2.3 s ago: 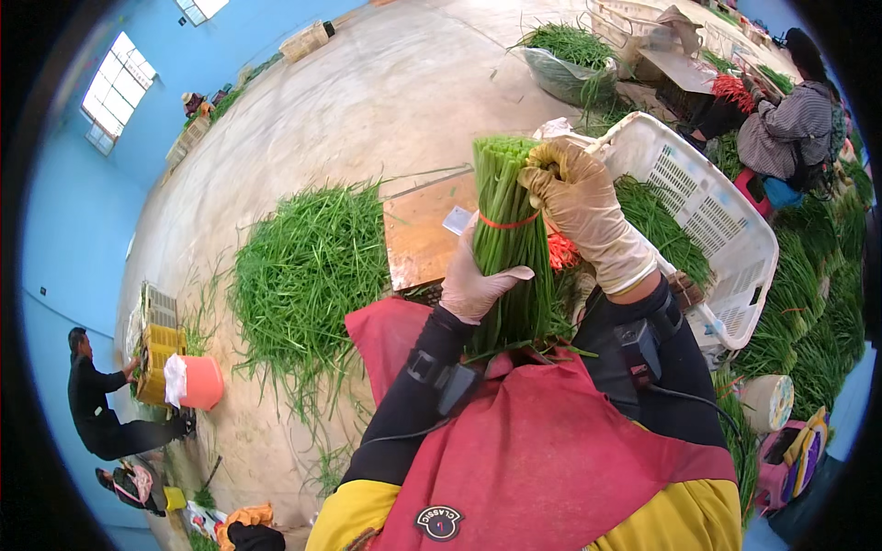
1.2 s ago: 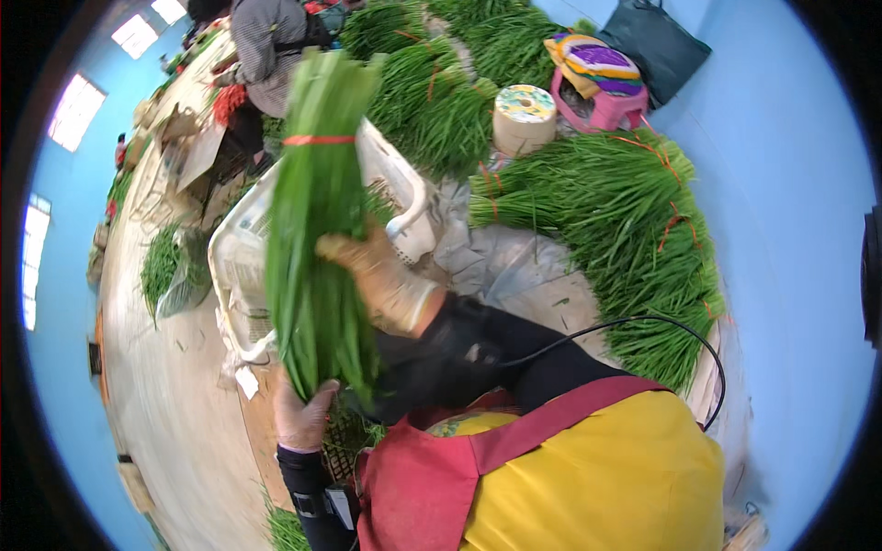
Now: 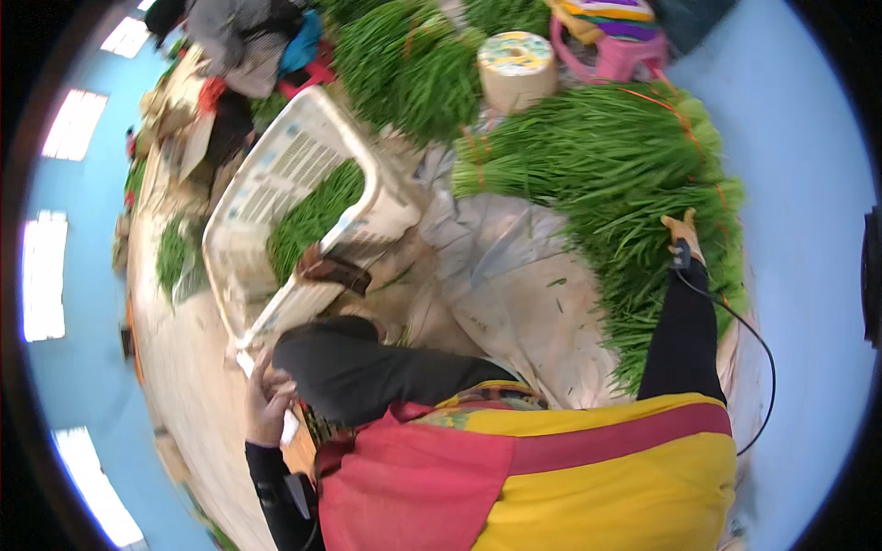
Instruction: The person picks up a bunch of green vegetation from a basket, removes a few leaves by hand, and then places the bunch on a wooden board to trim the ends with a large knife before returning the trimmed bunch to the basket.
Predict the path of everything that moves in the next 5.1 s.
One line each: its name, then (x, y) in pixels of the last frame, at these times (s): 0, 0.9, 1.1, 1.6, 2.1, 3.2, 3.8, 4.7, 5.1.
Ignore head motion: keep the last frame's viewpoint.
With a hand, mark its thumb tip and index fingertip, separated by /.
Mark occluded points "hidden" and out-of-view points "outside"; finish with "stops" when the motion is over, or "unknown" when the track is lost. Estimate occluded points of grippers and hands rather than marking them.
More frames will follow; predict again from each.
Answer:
red plastic tie string: hidden hidden hidden hidden (325, 376) (164, 471) (277, 430) (264, 404) (264, 404)
left hand: (292, 390)/(270, 351) (307, 430)/(303, 425) (334, 411)/(332, 413) (345, 403)/(343, 402) (361, 412)/(370, 415) (345, 518)/(348, 515) (290, 430)/(290, 424) (288, 439)/(287, 438) (282, 448)/(278, 448)
right hand: (670, 217)/(686, 217) (413, 170)/(404, 164) (289, 314)/(287, 310) (330, 392)/(327, 385) (331, 384)/(338, 381) (170, 467)/(171, 469) (303, 417)/(308, 416) (241, 292)/(244, 291) (279, 273)/(281, 272)

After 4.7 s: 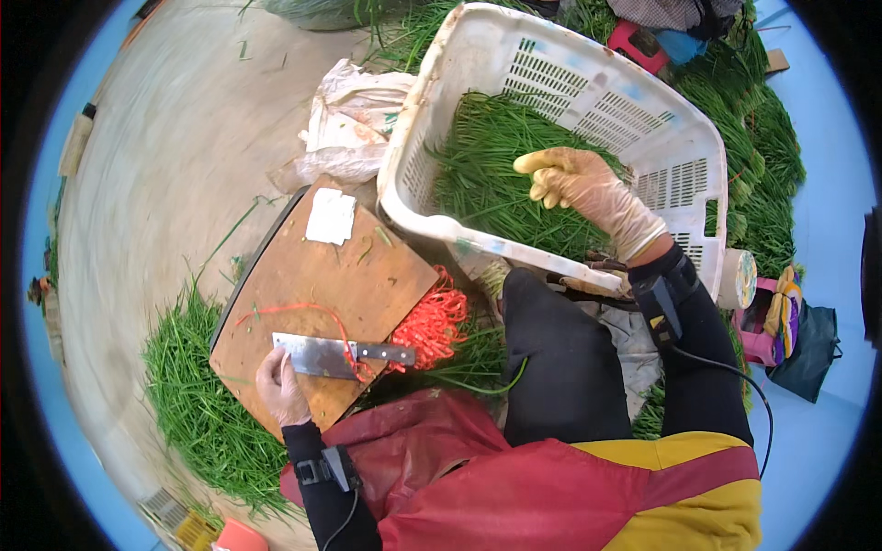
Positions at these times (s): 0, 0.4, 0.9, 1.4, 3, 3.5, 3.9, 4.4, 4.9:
white plastic basket: (558, 158) (558, 158) (558, 163) (592, 189) (551, 204) stops
left hand: (287, 358)/(281, 351) (265, 363)/(253, 352) (257, 363)/(242, 348) (251, 369)/(236, 355) (281, 365)/(268, 345) stops
right hand: (532, 179)/(518, 170) (510, 174)/(502, 169) (543, 274)/(530, 242) (550, 290)/(555, 276) (472, 198)/(460, 186) (575, 128)/(569, 116) (493, 176)/(496, 146) (472, 206)/(482, 174) (479, 192)/(481, 155)

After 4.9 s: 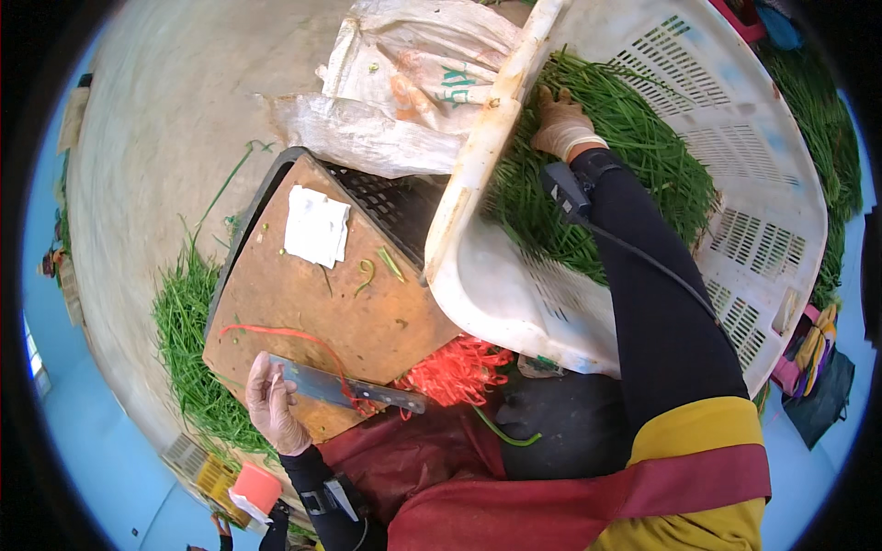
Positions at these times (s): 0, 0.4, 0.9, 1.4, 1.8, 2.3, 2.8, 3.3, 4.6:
untied bunch of green chives: (554, 107) (554, 116) (574, 146) (627, 186) (673, 236) (652, 293) (710, 351) (762, 433) (738, 494)
left hand: (279, 381)/(260, 357) (282, 384)/(264, 358) (282, 382)/(265, 359) (394, 417)/(377, 351) (619, 294)/(589, 202) (623, 289)/(622, 263) (688, 337)/(680, 303) (713, 429)/(734, 369) (771, 493)/(796, 422)
right hand: (536, 146)/(542, 96) (535, 160)/(549, 124) (568, 156)/(580, 122) (624, 192)/(625, 151) (672, 239)/(676, 180) (644, 342)/(641, 241) (690, 388)/(725, 292) (758, 435)/(799, 389) (735, 532)/(822, 465)

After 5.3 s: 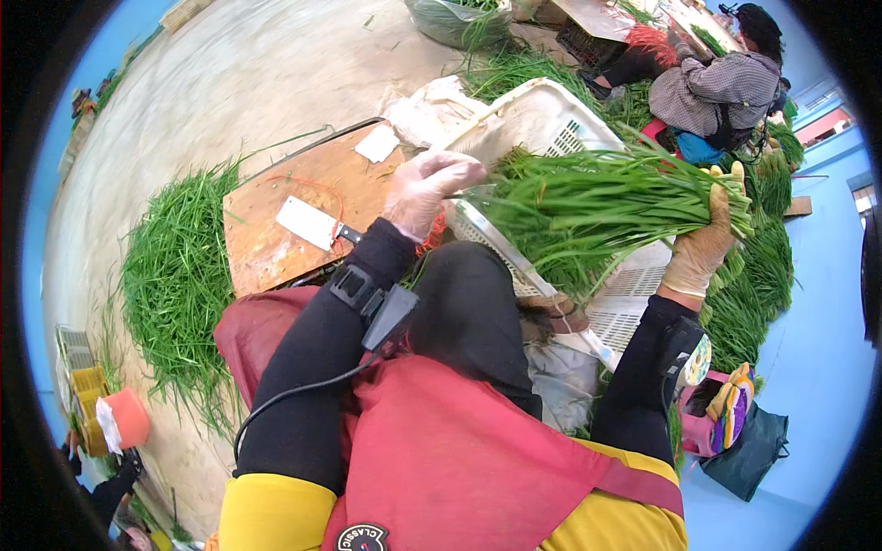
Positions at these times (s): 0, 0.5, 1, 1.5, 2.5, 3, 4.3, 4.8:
untied bunch of green chives: (620, 200) (636, 167) (596, 173) (667, 212) (680, 217) (716, 210) (420, 275) (406, 278)
left hand: (463, 167)/(472, 160) (505, 203)/(511, 192) (525, 230)/(525, 241) (411, 159)/(414, 167) (577, 259)/(604, 230) (476, 168)/(483, 145) (453, 138)/(452, 137) (432, 153)/(423, 138)
right hand: (716, 188)/(731, 168) (758, 195)/(744, 175) (729, 188)/(716, 166) (759, 244)/(753, 230) (789, 271)/(803, 243) (813, 257)/(819, 237) (439, 202)/(477, 98) (414, 178)/(435, 102)

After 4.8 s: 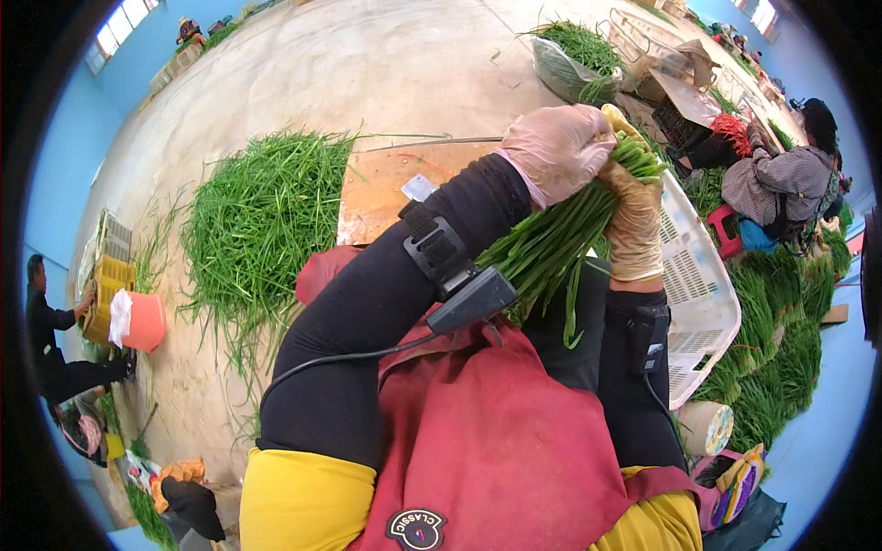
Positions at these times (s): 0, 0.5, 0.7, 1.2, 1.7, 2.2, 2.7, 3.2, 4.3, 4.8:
untied bunch of green chives: (565, 227) (600, 231) (593, 244) (579, 237) (564, 215) (456, 187) (408, 175) (412, 200) (386, 250) (348, 292)
left hand: (612, 147)/(602, 140) (570, 119)/(590, 114) (528, 195)/(578, 143) (500, 312)/(544, 287) (464, 310)/(484, 272) (354, 157)/(377, 125) (370, 119)/(392, 106) (357, 158)/(398, 138) (275, 203)/(300, 156) (281, 351)/(282, 327)
right hand: (600, 157)/(612, 122) (726, 193)/(724, 103) (759, 186)/(749, 112) (699, 166)/(703, 131) (668, 187)/(657, 154) (573, 271)/(555, 230) (602, 259)/(599, 229) (507, 223)/(492, 203) (464, 237)/(446, 248) (543, 211)/(541, 218)

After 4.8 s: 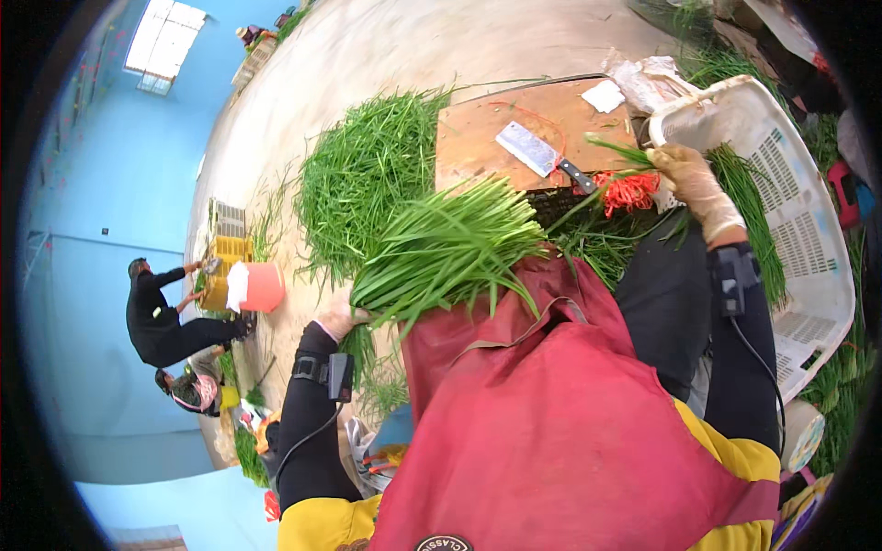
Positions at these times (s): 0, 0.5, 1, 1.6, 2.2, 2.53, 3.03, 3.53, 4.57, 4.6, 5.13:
untied bunch of green chives: (441, 251) (438, 245) (448, 247) (441, 252) (451, 253) (456, 252) (441, 259) (452, 261) (460, 255) (460, 255) (452, 257)
left hand: (372, 311)/(375, 289) (394, 318)/(396, 301) (392, 317)/(394, 301) (392, 319)/(390, 294) (398, 317)/(399, 292) (398, 317)/(396, 293) (388, 315)/(390, 292) (387, 317)/(391, 286) (389, 316)/(393, 288) (390, 314)/(394, 288) (378, 315)/(384, 284)
right hand: (642, 156)/(641, 164) (493, 258)/(510, 211) (612, 214)/(619, 204) (498, 243)/(506, 223) (523, 220)/(521, 222) (602, 218)/(605, 208) (476, 224)/(492, 221) (591, 222)/(592, 211) (585, 215)/(580, 209) (577, 211)/(571, 204) (561, 198)/(559, 203)

